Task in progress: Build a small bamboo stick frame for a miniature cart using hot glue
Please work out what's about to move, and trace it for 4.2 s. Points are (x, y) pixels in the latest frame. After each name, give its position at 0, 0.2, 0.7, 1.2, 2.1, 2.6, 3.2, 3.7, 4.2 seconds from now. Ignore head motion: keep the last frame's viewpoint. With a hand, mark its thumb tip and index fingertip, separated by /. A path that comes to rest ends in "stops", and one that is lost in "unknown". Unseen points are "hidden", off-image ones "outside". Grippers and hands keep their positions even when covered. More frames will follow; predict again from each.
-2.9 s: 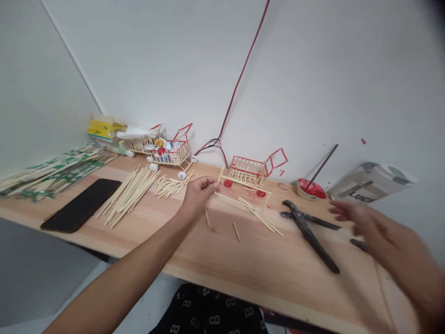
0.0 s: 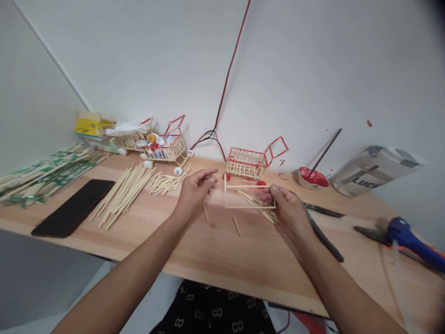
rectangular bamboo stick frame: (250, 197) (247, 198) (246, 202) (243, 201) (231, 199) (233, 198) (242, 204) (249, 205) (258, 196)
left hand: (216, 179)/(218, 171) (216, 179)/(222, 172) (220, 182)/(222, 182) (220, 181)/(220, 182) (210, 180)/(208, 181) (216, 173)/(215, 174) (217, 181)/(219, 180) (224, 190)/(225, 188) (200, 159)/(197, 163)
right hand: (271, 185)/(264, 191) (268, 186)/(262, 193) (266, 188)/(260, 195) (266, 188)/(259, 195) (254, 197)/(250, 192) (255, 195)/(254, 199) (259, 188)/(256, 196) (263, 189)/(260, 197) (272, 185)/(269, 192)

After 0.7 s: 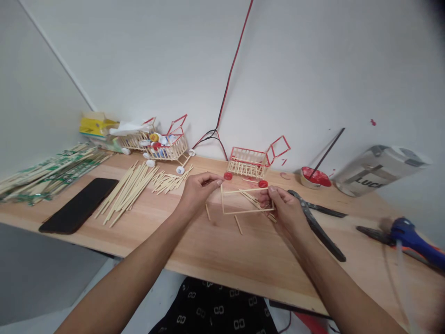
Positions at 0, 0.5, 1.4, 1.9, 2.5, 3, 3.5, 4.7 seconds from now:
rectangular bamboo stick frame: (248, 200) (245, 199) (232, 198) (235, 196) (244, 203) (251, 204) (260, 195) (256, 197)
left hand: (222, 181)/(224, 181) (222, 180)/(222, 181) (212, 179)/(210, 179) (218, 172)/(217, 173) (219, 180)/(221, 179) (226, 189)/(227, 186) (202, 158)/(200, 162) (245, 208)/(250, 179)
right hand: (268, 187)/(262, 194) (268, 187)/(261, 194) (256, 195)/(252, 191) (257, 194)/(256, 198) (261, 187)/(258, 195) (265, 188)/(262, 196) (274, 184)/(271, 191) (271, 185)/(267, 191)

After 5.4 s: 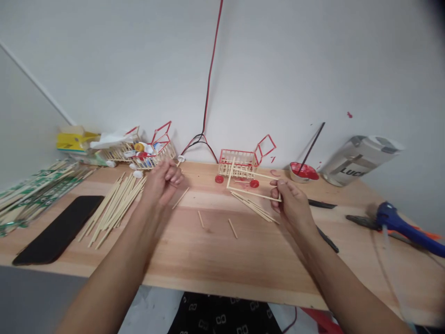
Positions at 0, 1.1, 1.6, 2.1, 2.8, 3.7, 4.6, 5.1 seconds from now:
rectangular bamboo stick frame: (255, 185) (240, 194) (243, 196) (240, 196) (228, 179) stops
left hand: (174, 158)/(174, 167) (219, 190)/(216, 194) (221, 194)/(219, 201) (217, 190)/(216, 196) (188, 171)/(190, 174) (197, 185)/(196, 193) (191, 187)/(194, 191) (178, 173)/(180, 172)
right hand: (278, 179)/(272, 184) (263, 187)/(256, 194) (264, 187)/(259, 195) (260, 188)/(255, 194) (247, 176)/(241, 179) (245, 179)/(242, 180) (258, 172)/(257, 180) (260, 169)/(256, 180)

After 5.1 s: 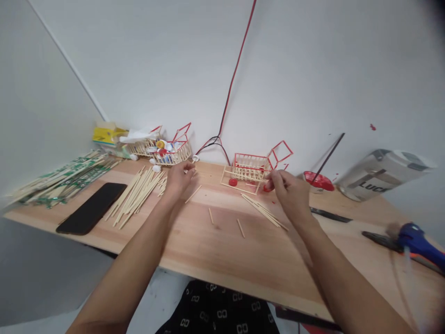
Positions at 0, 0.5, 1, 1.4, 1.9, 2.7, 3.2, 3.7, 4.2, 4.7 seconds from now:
long bamboo stick: hidden hidden hidden hidden hidden hidden hidden hidden (258, 199) (242, 198)
long bamboo stick: hidden hidden hidden hidden hidden hidden hidden hidden (258, 197) (250, 200)
short bamboo stick: (241, 228) (241, 228) (241, 228) (241, 228) (241, 228) (236, 226) (233, 224) stops
left hand: (194, 170)/(195, 169) (148, 179)/(147, 187) (155, 210)/(157, 205) (180, 208)/(184, 207) (198, 210)/(203, 210) (239, 235)/(240, 232) (231, 230)/(233, 229) (230, 230)/(233, 229) (234, 231)/(236, 230) (236, 204)/(239, 196)
right hand: (273, 173)/(268, 183) (228, 214)/(230, 221) (210, 245)/(215, 251) (224, 217)/(230, 221) (265, 215)/(263, 215) (278, 207)/(277, 209) (272, 211)/(272, 215) (269, 213)/(269, 216) (261, 210)/(264, 214) (247, 211)/(246, 210)

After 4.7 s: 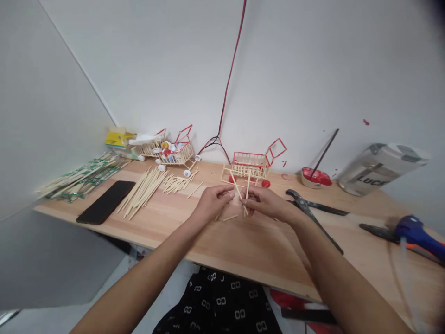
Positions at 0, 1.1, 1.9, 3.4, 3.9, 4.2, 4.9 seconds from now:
blue hot glue gun: (416, 234) (416, 234) (416, 234) (416, 234) (437, 244) (424, 240) (395, 178)
long bamboo stick: (238, 191) (235, 187) (212, 192) (207, 192) (209, 195) (211, 195) (210, 199)
long bamboo stick: (247, 194) (238, 188) (237, 197) (248, 214) stops
left hand: (233, 196)/(236, 190) (240, 187)/(237, 189) (220, 179)/(219, 182) (218, 183)/(216, 185) (218, 185)/(219, 185) (220, 187)/(219, 187) (221, 188)/(222, 188)
right hand: (243, 203)/(242, 202) (237, 199)/(240, 208) (236, 206)/(238, 216) outside outside (414, 246)/(427, 244) (382, 196)/(372, 191)

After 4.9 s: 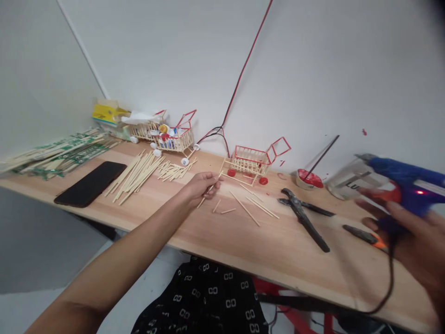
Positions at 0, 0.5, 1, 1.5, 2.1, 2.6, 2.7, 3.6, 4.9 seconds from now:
blue hot glue gun: (410, 184) (257, 173) (257, 177) stops
right hand: (379, 200)/(368, 195) (254, 186)/(249, 188) (253, 190)/(251, 196) (252, 191)/(251, 197) (252, 192)/(254, 199) stops

